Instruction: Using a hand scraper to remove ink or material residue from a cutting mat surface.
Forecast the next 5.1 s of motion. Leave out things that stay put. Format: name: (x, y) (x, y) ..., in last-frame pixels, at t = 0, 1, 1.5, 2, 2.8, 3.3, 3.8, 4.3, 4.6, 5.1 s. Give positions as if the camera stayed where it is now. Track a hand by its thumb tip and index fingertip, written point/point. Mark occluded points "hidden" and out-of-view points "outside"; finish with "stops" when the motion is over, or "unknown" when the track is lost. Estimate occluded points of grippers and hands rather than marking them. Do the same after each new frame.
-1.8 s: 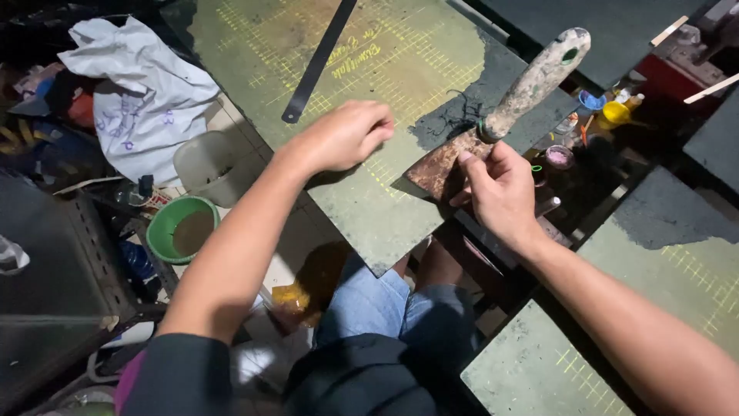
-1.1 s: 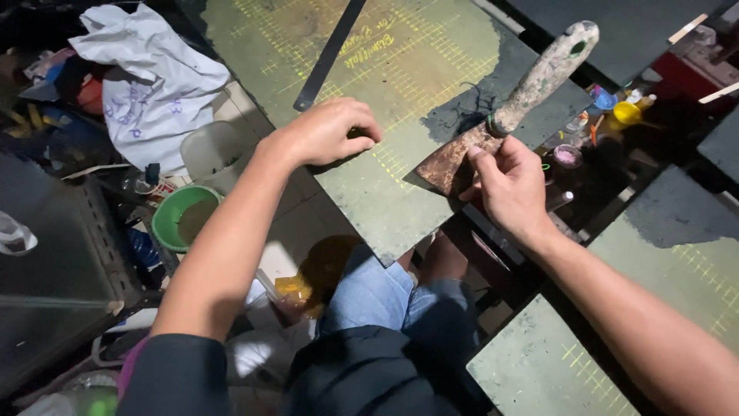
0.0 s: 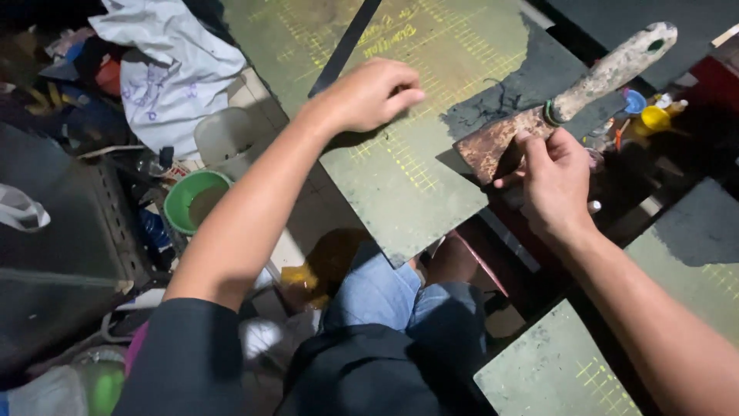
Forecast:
rusty hand scraper with white handle: (557, 111) (548, 115) (546, 115) (544, 106) (437, 152) (426, 157) (433, 146) (411, 160) (407, 164) (406, 170)
left hand: (423, 97)/(409, 110) (469, 82)/(472, 81) (461, 115)/(472, 107) (439, 73)/(457, 77) (417, 223)/(395, 213) (412, 220)/(378, 221) (413, 206)/(386, 204) (410, 221)/(376, 221) (403, 224)/(371, 222) (400, 230)/(369, 224)
right hand: (522, 135)/(535, 157) (514, 138)/(519, 159) (512, 138)/(516, 157) (514, 133)/(524, 152) (435, 183)/(439, 199) (419, 209)/(424, 209) (420, 199)/(427, 201) (418, 207)/(430, 217) (417, 211)/(432, 220) (416, 216)/(436, 219)

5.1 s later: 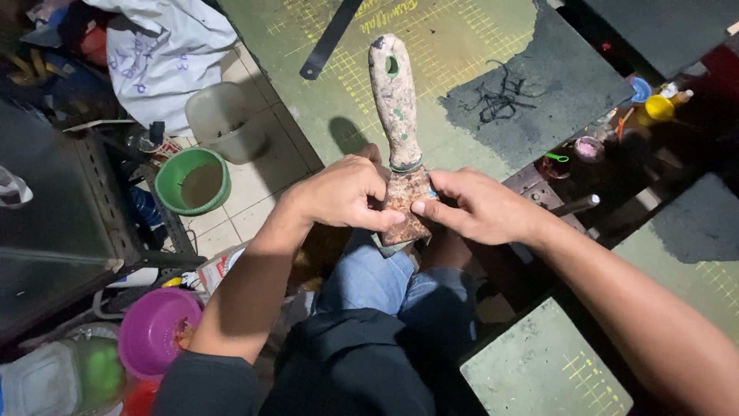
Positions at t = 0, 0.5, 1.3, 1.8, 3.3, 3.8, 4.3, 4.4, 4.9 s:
rusty hand scraper with white handle: (404, 157) (408, 155) (407, 156) (405, 167) (436, 128) (446, 116) (444, 114) (467, 90) (628, 35)
left hand: (396, 220)/(364, 212) (400, 219)/(368, 211) (393, 222)/(364, 214) (389, 234)/(367, 230) (389, 191)/(393, 194) (391, 256)/(387, 255) (398, 267)/(393, 264) (387, 225)/(387, 224) (480, 108)/(480, 80)
right hand: (413, 207)/(434, 210) (408, 203)/(432, 211) (411, 208)/(429, 217) (405, 222)/(431, 226) (419, 192)/(426, 208) (441, 170)/(451, 185) (436, 161)/(445, 180) (453, 136)/(457, 160) (632, 44)/(638, 80)

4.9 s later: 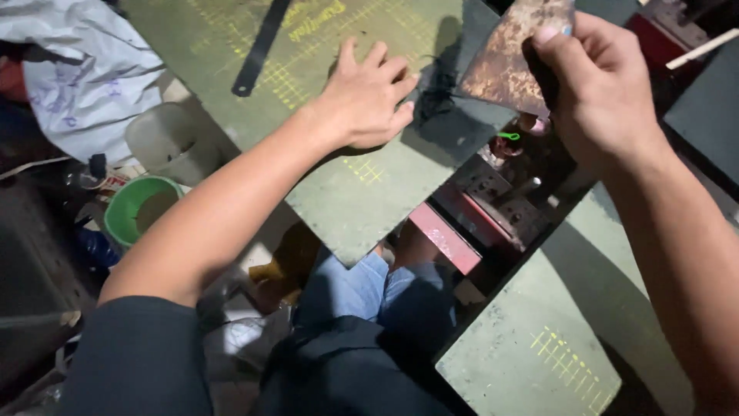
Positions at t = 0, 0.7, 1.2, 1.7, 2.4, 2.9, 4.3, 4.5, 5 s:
rusty hand scraper with white handle: (533, 23) (493, 102) (537, 115) (511, 161) (476, 188) (472, 168) (498, 221) (502, 223) (496, 220)
left hand: (417, 105)/(414, 77) (406, 184)/(417, 163) (461, 160)/(435, 175) (440, 201)/(411, 207) (404, 229)/(375, 236) (374, 186)/(338, 197) (394, 182)/(382, 188) (458, 112)/(410, 137) (400, 219)/(408, 204)
right hand: (539, 31)/(549, 65) (445, 159)/(436, 154) (620, 51)/(615, 66) (577, 126)/(549, 130) (528, 143)/(509, 158) (549, 178)/(529, 153) (494, 238)/(539, 232) (498, 242)/(536, 226) (491, 235)/(534, 220)

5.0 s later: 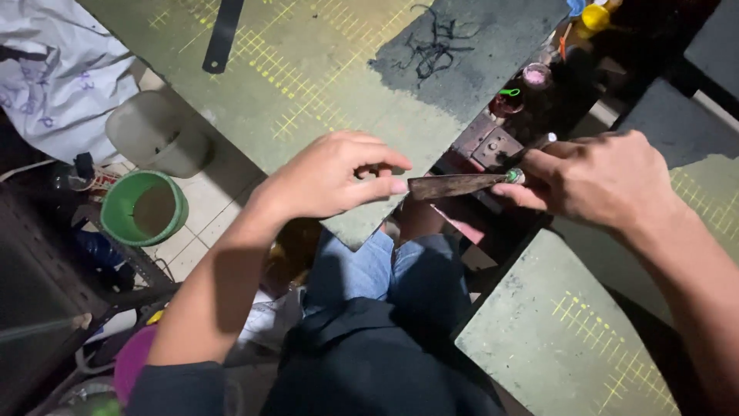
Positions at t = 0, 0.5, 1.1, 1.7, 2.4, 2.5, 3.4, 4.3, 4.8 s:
rusty hand scraper with white handle: (508, 177) (501, 178) (502, 183) (508, 182) (484, 186) (482, 187) (447, 222) (525, 169) (568, 152)
left hand: (403, 186)/(410, 169) (413, 192)/(393, 196) (413, 191)/(390, 198) (422, 191)/(420, 195) (402, 202)/(377, 208) (402, 206)/(379, 212) (369, 232)/(338, 230) (419, 177)/(419, 178) unknown
right hand: (502, 194)/(547, 173) (493, 199)/(533, 166) (495, 201)/(545, 178) (501, 199)/(544, 181) (479, 209)/(517, 181) (475, 209)/(523, 187) (443, 247)/(483, 213) (512, 190)/(575, 181) (555, 177)/(611, 163)

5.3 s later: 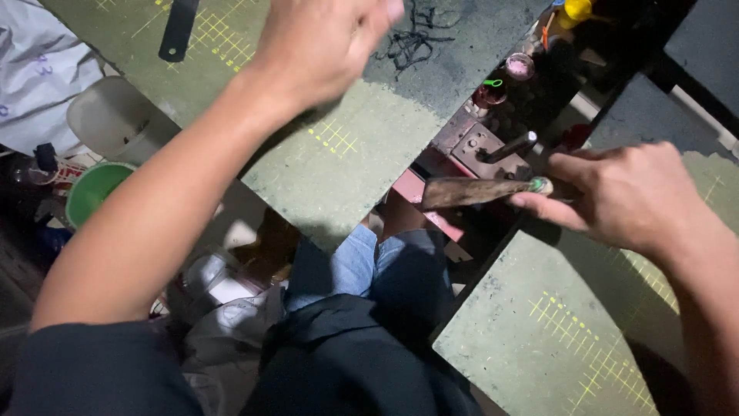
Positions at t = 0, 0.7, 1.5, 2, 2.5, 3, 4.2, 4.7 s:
rusty hand scraper with white handle: (531, 187) (480, 181) (477, 183) (477, 184) (474, 183) (448, 229) (564, 66) (597, 20)
right hand: (520, 209)/(553, 181) (472, 199)/(507, 167) (474, 201)/(510, 171) (475, 203)/(504, 169) (471, 201)/(514, 178) (457, 255)/(473, 211) (549, 89)/(619, 79) (579, 40)/(656, 45)

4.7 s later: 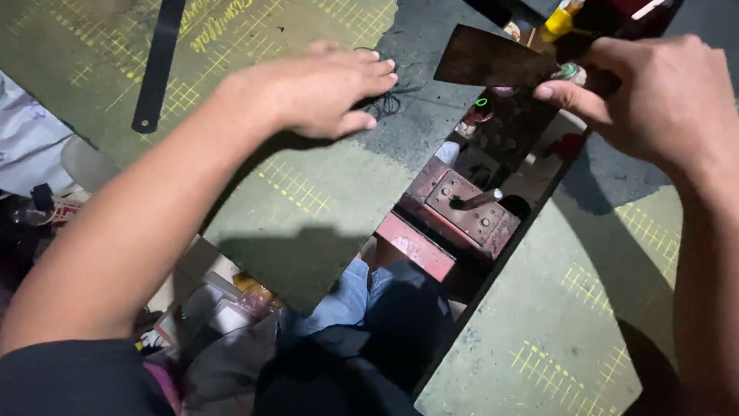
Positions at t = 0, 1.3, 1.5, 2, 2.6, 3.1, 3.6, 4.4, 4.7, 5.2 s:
rusty hand scraper with white handle: (557, 72) (564, 21) (565, 13) (560, 9) (485, 71) (479, 114) (477, 116) (479, 117) (477, 113) (472, 114)
clump of black ink residue strands: (386, 98) (443, 23) (441, 25) (430, 18) (430, 18) (430, 18) (430, 18) (432, 27) (422, 23) (438, 25)
left hand: (374, 133)/(397, 81) (432, 37)/(434, 25) (418, 41)/(438, 10) (394, 2)/(360, 17) (352, 113)/(346, 113) (333, 112)/(336, 116) (342, 62)/(336, 71) (415, 30)/(418, 18) (397, 24)/(380, 25) (437, 28)/(397, 37)

